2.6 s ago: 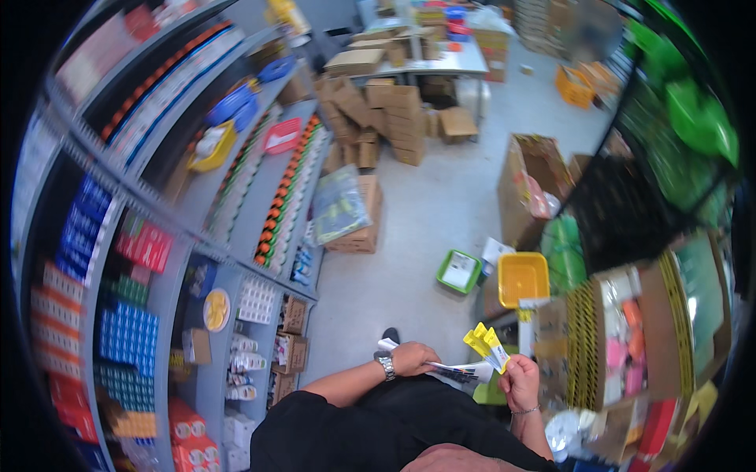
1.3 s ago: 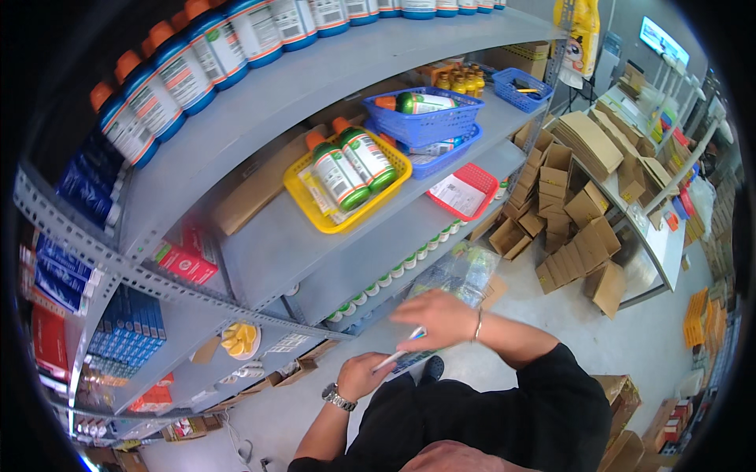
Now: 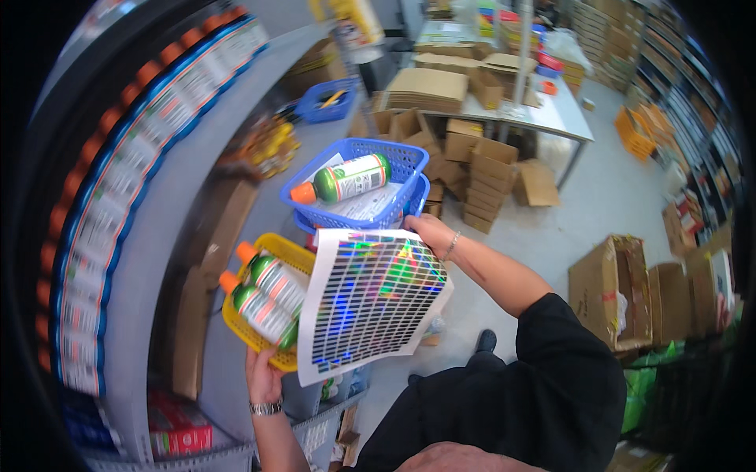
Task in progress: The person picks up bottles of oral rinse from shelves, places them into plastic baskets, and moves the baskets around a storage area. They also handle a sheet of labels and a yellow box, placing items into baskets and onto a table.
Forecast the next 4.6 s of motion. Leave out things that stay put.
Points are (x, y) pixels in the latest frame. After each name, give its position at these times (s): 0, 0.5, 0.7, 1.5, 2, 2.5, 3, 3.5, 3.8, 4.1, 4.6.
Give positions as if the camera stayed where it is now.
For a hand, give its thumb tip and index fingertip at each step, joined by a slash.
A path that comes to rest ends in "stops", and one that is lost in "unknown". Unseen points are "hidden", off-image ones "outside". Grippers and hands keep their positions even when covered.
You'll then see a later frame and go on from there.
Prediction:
holographic label sheet: (369, 301) (572, 247) (598, 228) (649, 185) (639, 129) (600, 86) (557, 67) (558, 70) (563, 71) (574, 72) (617, 97)
yellow basket with two green bottles: (269, 301) (487, 199) (539, 168) (599, 107) (580, 85) (556, 80) stops
stacked blue baskets with green bottle: (357, 189) (607, 176) (640, 176) (676, 161) (650, 97) (598, 53) (544, 39) stops
left hand: (273, 351)/(265, 329) (466, 250)/(454, 234) (518, 205)/(510, 193) (592, 125)/(586, 123) (580, 103)/(572, 102) (557, 101)/(549, 100) (573, 108)/(572, 120) (583, 105)/(581, 115) (585, 105)/(583, 115) (590, 109)/(588, 116) (621, 105)/(620, 105)
right hand: (401, 218)/(400, 234) (610, 223)/(604, 225) (638, 220)/(633, 220) (677, 192)/(671, 189) (660, 122)/(654, 122) (609, 73)/(607, 76) (551, 54)/(550, 57) (546, 57)/(543, 61) (555, 60)/(547, 61) (576, 72)/(565, 71) (615, 92)/(609, 94)

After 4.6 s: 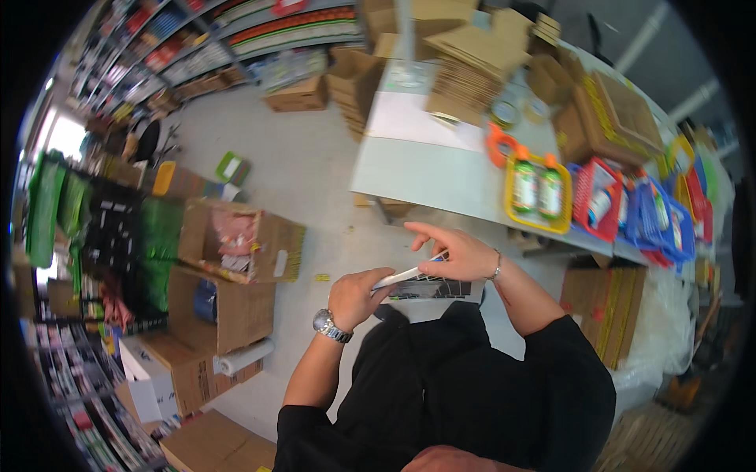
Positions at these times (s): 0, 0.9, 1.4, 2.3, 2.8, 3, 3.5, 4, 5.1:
holographic label sheet: (419, 281) (232, 124) (224, 71) (250, 27) (246, 25) (246, 27) (254, 14) (301, 8) (319, 18)
left hand: (394, 287)/(391, 274) (236, 118)/(237, 115) (224, 69)/(224, 68) (253, 26)/(254, 26) (250, 22)/(251, 23) (248, 25)/(252, 24) (268, 13)/(273, 9) outside outside
right hand: (424, 269)/(409, 230) (246, 123)/(249, 116) (229, 71)/(232, 70) (253, 24)/(257, 22) (252, 23)/(255, 21) (252, 23)/(254, 22) (267, 11)/(268, 10) (312, 12)/(313, 13) (316, 22)/(318, 22)

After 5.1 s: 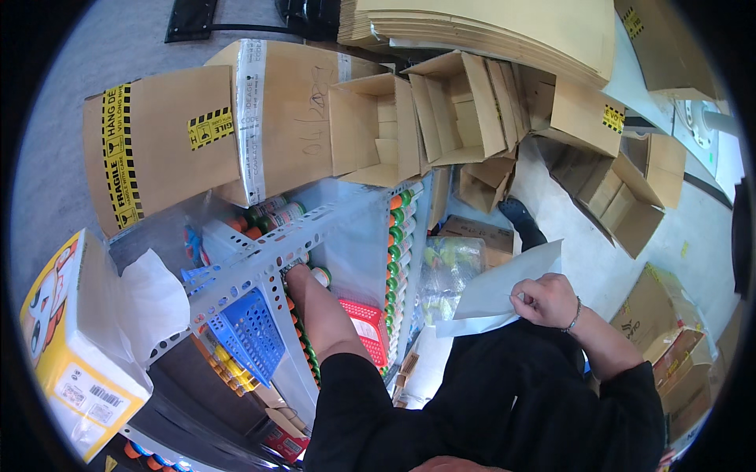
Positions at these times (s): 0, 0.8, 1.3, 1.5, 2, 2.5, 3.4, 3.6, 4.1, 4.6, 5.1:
holographic label sheet: (496, 293) (487, 297) (484, 280) (490, 281) (475, 326) (465, 374) (470, 345) (477, 327) (484, 291) (474, 285) (457, 346)
green oral rinse bottle: hidden (278, 226) (276, 226) (277, 223) (326, 292) (354, 350) (362, 350) stops
left hand: (259, 225)/(251, 232) (239, 234)/(239, 235) (232, 237)/(235, 235) (235, 238)/(240, 232) (326, 329)/(340, 316) (333, 374)/(336, 367) (320, 322)/(309, 326) (300, 282)/(283, 286) (261, 232)/(255, 239) (261, 275)/(264, 269) (344, 354)/(351, 341)
right hand: (516, 300)/(520, 297) (501, 299)/(506, 296) (501, 291)/(505, 287) (503, 290)/(506, 286) (481, 326)/(484, 322) (470, 369)/(471, 365) (475, 346)/(477, 342) (483, 332)/(486, 329) (494, 299)/(496, 295) (485, 293)/(486, 289) (463, 341)/(464, 336)

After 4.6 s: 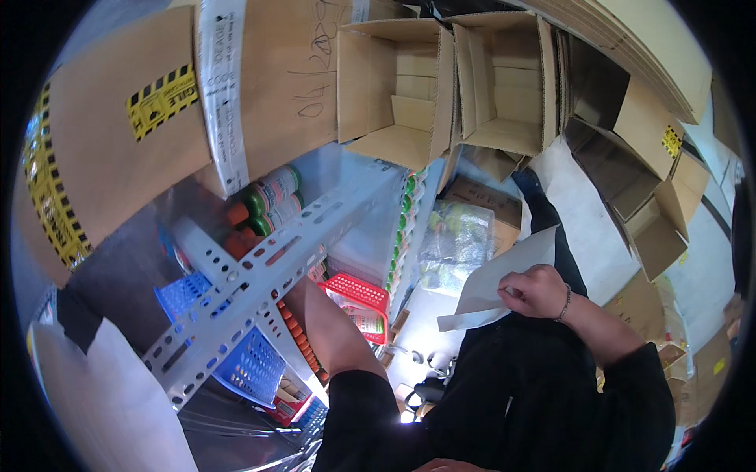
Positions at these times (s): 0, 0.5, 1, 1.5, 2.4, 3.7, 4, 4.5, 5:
holographic label sheet: (494, 283) (466, 342) (445, 384) (436, 398) (500, 438) (463, 438) (471, 440) (473, 440) (480, 438)
green oral rinse bottle: hidden (376, 292) (371, 276) (358, 311) stops
left hand: (249, 244)/(252, 234) (340, 330)/(348, 316) (335, 287)/(334, 287) (351, 326)/(342, 324) (472, 434)/(470, 435) (462, 438)/(462, 437) (469, 440)/(470, 439) (469, 441)/(471, 440) (477, 439)/(479, 438)
right hand: (504, 295)/(507, 291) (472, 339)/(474, 335) (456, 375)/(456, 372) (425, 375)/(425, 370) (477, 437)/(470, 433) (450, 460)/(450, 460) (469, 468)/(471, 469) (506, 451)/(508, 449) (510, 440)/(513, 438)

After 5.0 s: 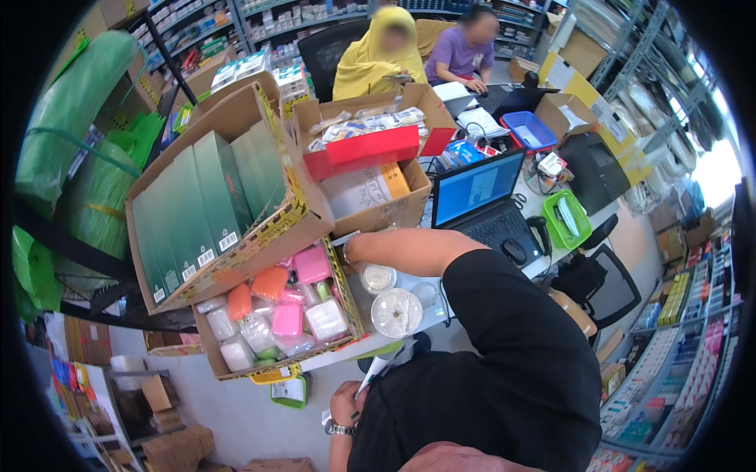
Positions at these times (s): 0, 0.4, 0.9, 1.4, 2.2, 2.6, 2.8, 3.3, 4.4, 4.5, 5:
holographic label sheet: (374, 372) (363, 373) (358, 376) (357, 378) (357, 380) (345, 406) (326, 407) (274, 459) (312, 405) (321, 401) (337, 400)
yellow and white stick sachets: hidden hidden hidden hidden (371, 233) (186, 387) (153, 420) hidden (414, 252) (420, 231) hidden
blue and white packaging scrap: hidden hidden hidden hidden (370, 214) (186, 415) (148, 426) (111, 329) hidden hidden hidden
left hand: (367, 389)/(364, 386) (354, 390)/(351, 388) (348, 392)/(345, 389) (350, 393)/(347, 389) (354, 395)/(351, 391) (349, 412)/(347, 408) (329, 417)/(326, 413) (282, 471)/(282, 470) (305, 419)/(302, 417) (312, 416)/(309, 415) (332, 421)/(328, 418)
right hand: (361, 263)/(360, 258) (373, 269)/(370, 265) (367, 272)/(368, 263) (358, 244)/(364, 235) (396, 213)/(392, 197) (196, 396)/(176, 390) (141, 412)/(135, 407) (110, 324)/(109, 322) (404, 214)/(394, 181) (401, 205)/(392, 190) (358, 267)/(353, 257)

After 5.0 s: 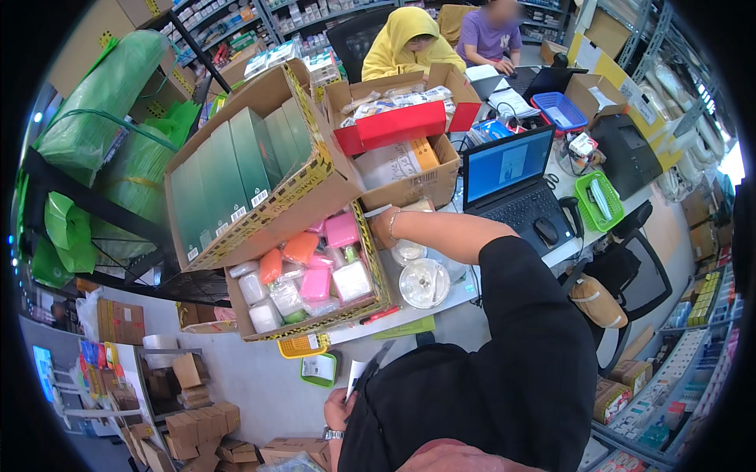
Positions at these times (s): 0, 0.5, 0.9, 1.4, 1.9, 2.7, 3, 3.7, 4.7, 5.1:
holographic label sheet: (363, 373) (362, 372) (362, 371) (364, 366) (371, 382) outside outside outside outside outside
yellow and white stick sachets: hidden hidden hidden (418, 194) (425, 335) outside outside outside outside outside
left hand: (355, 394)/(351, 391) (357, 393)/(353, 390) (356, 393)/(352, 390) (357, 387)/(352, 384) (366, 402)/(363, 398) outside outside outside outside outside
right hand: (390, 241)/(387, 232) (393, 250)/(396, 239) (386, 213)/(382, 210) (431, 179)/(429, 165) (404, 319)/(393, 314) outside outside outside outside outside

